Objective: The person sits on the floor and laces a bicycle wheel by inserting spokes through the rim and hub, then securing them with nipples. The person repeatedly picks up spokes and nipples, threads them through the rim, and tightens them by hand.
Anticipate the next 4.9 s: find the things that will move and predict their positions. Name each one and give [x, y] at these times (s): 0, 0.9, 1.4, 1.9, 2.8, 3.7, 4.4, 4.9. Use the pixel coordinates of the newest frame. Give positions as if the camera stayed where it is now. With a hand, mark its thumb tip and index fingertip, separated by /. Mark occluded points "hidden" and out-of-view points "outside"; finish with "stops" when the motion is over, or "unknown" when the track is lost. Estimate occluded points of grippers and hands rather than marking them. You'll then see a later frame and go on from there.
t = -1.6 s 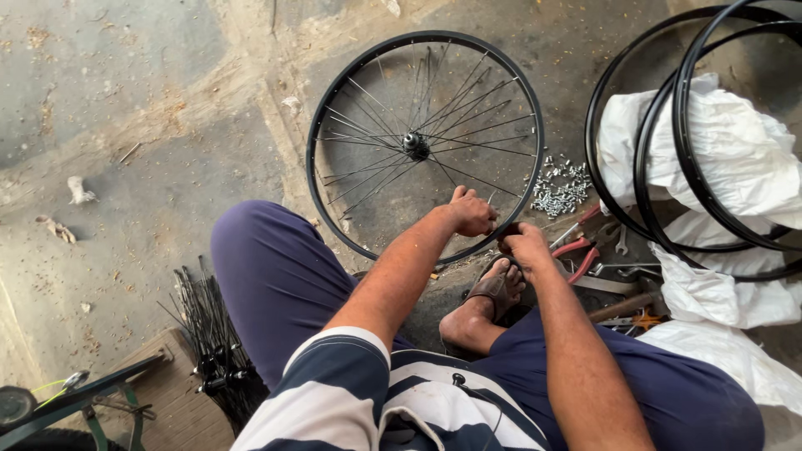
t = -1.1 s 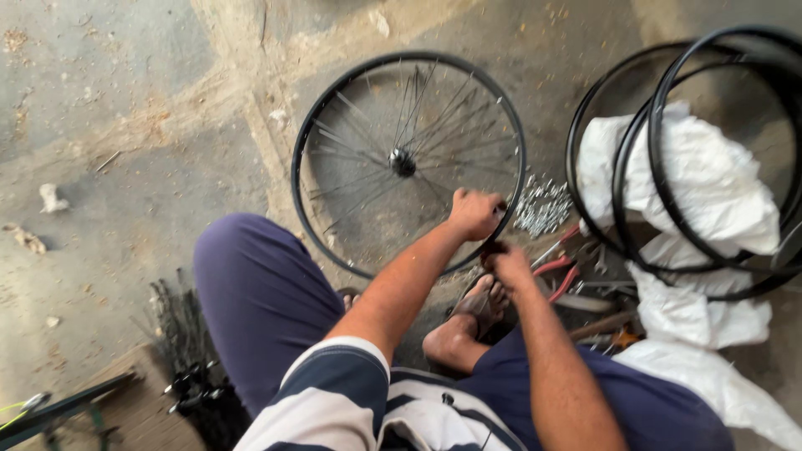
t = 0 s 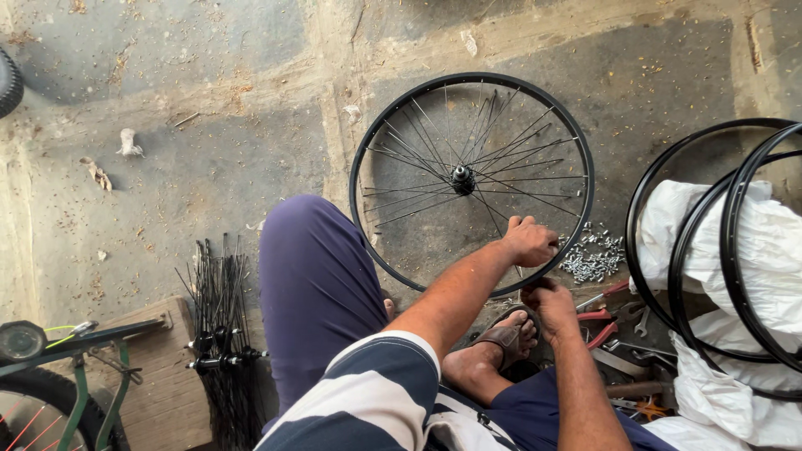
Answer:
left hand: [559, 250]/[553, 249] [448, 180]/[454, 182] [426, 161]/[421, 155] [421, 159]/[414, 149] [436, 223]/[437, 218] [462, 233]/[454, 232] [487, 292]/[481, 291] [526, 281]/[523, 279]
right hand: [531, 287]/[527, 279] [526, 267]/[518, 284] [526, 269]/[519, 286] [523, 266]/[518, 282] [500, 284]/[505, 296] [500, 286]/[505, 297] [507, 285]/[509, 296] [539, 311]/[542, 304]

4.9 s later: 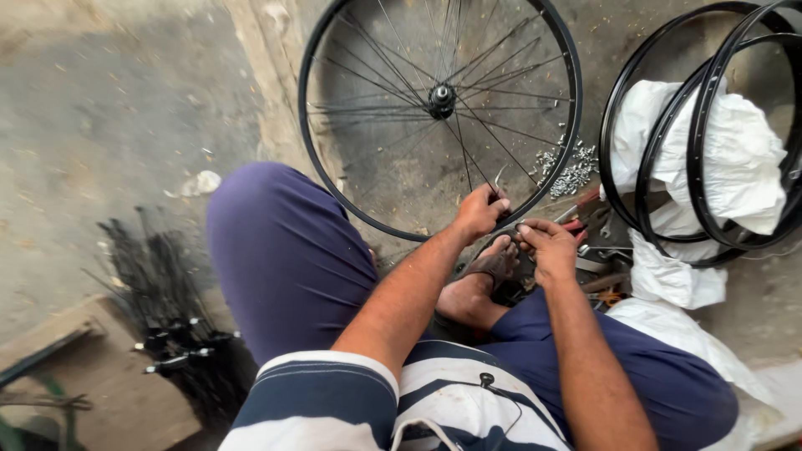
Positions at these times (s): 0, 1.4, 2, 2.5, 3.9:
left hand: [509, 199]/[505, 197] [507, 202]/[502, 198] [498, 207]/[483, 193] [490, 208]/[477, 189] [493, 209]/[490, 208]
right hand: [523, 227]/[525, 220] [513, 222]/[519, 213] [502, 221]/[505, 213] [495, 219]/[497, 211] [537, 200]/[545, 190]

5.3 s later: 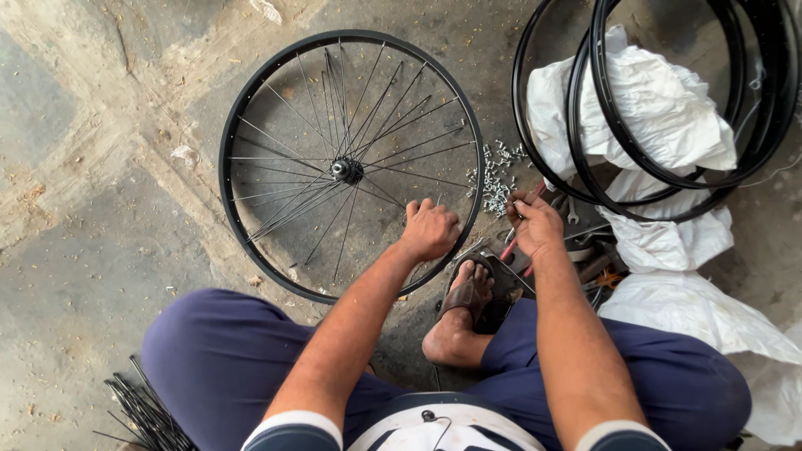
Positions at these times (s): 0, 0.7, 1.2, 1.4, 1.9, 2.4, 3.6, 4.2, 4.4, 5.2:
black spoked bicycle wheel: [351, 168] [353, 165] [363, 163] [369, 162] [376, 159] [374, 160] [370, 153] stops
left hand: [457, 229]/[455, 229] [452, 201]/[447, 201] [459, 234]/[455, 228] [467, 229]/[465, 223] [474, 226]/[472, 220] [475, 225]/[474, 219] [471, 227]/[459, 217] [469, 226]/[452, 225] [461, 222]/[453, 217] [467, 227]/[466, 223]
right hand: [517, 198]/[514, 189] [487, 246]/[491, 241] [480, 247]/[479, 245] [487, 251]/[486, 245] [494, 242]/[496, 234] [485, 242]/[495, 234] [479, 241]/[478, 232] [482, 242]/[475, 234] [483, 241]/[476, 234] [476, 238]/[472, 227]

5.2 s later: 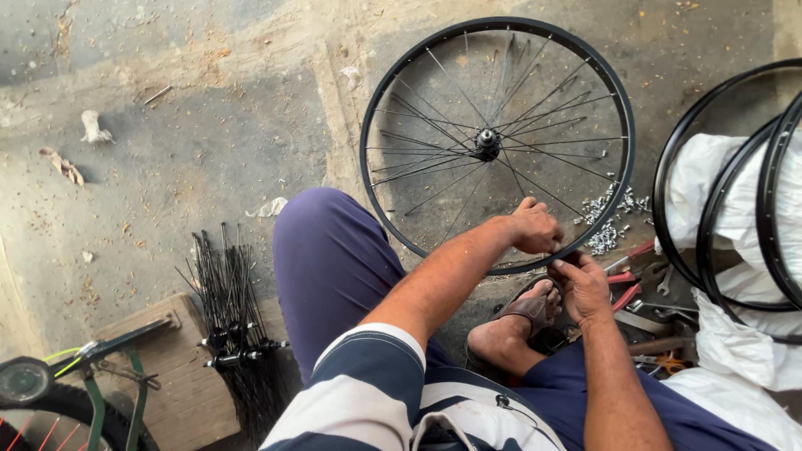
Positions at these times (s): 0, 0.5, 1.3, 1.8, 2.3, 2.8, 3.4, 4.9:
left hand: [556, 249]/[554, 247] [555, 250]/[550, 245] [551, 252]/[548, 248] [470, 162]/[472, 151] [483, 184]/[478, 186] [482, 129]/[479, 123] [489, 132]/[478, 123] [504, 239]/[498, 229]
right hand: [560, 262]/[560, 251] [556, 261]/[557, 252] [554, 264]/[553, 252] [554, 244]/[542, 256] [555, 239]/[543, 254] [547, 246]/[540, 257] [548, 246]/[541, 257] [515, 247]/[512, 258]

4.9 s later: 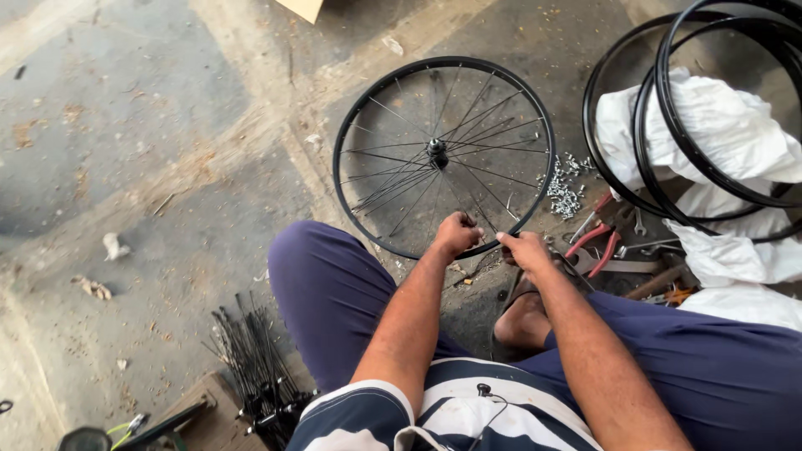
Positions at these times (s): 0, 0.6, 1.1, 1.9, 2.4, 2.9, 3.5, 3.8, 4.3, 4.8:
black spoked bicycle wheel: [442, 157] [444, 156] [448, 160] [460, 157] [458, 157] [457, 156] [449, 157] [444, 158] stops
left hand: [484, 228]/[476, 223] [487, 232]/[469, 228] [526, 224]/[521, 229] [541, 216]/[534, 221] [541, 217]/[534, 222] [539, 217]/[533, 224] [529, 213]/[520, 222] [522, 205]/[512, 215] [521, 207]/[520, 218] [518, 212]/[509, 222]
right hand: [494, 229]/[496, 240] [501, 237]/[502, 241] [539, 243]/[540, 239] [559, 236]/[562, 230] [550, 234]/[558, 227] [545, 233]/[548, 224] [528, 226]/[534, 217] [520, 220]/[524, 212] [518, 220]/[523, 213] [526, 226]/[526, 217]

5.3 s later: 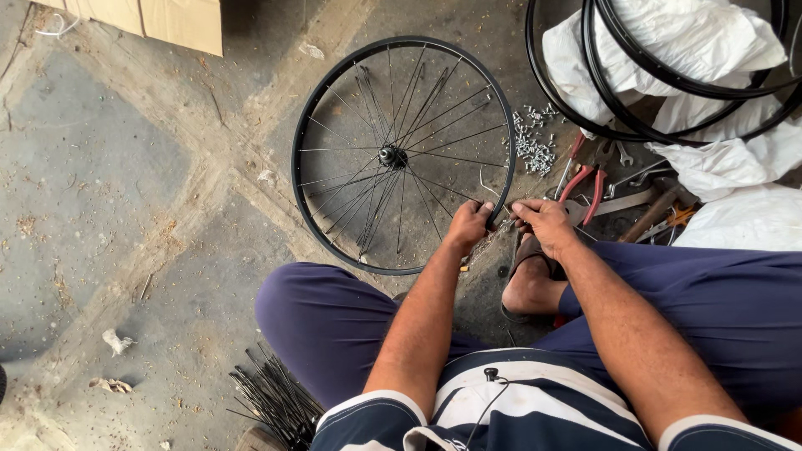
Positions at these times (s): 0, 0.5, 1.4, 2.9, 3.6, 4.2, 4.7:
black spoked bicycle wheel: [402, 157] [403, 155] [406, 156] [416, 149] [422, 145] stops
left hand: [495, 197]/[493, 213] [496, 200]/[497, 210] [501, 197]/[500, 208] [502, 210]/[495, 205] [518, 186]/[511, 183] stops
right hand: [510, 202]/[505, 204] [508, 209]/[508, 210] [512, 215]/[509, 208] [528, 203]/[527, 195] [540, 200]/[538, 192] stops

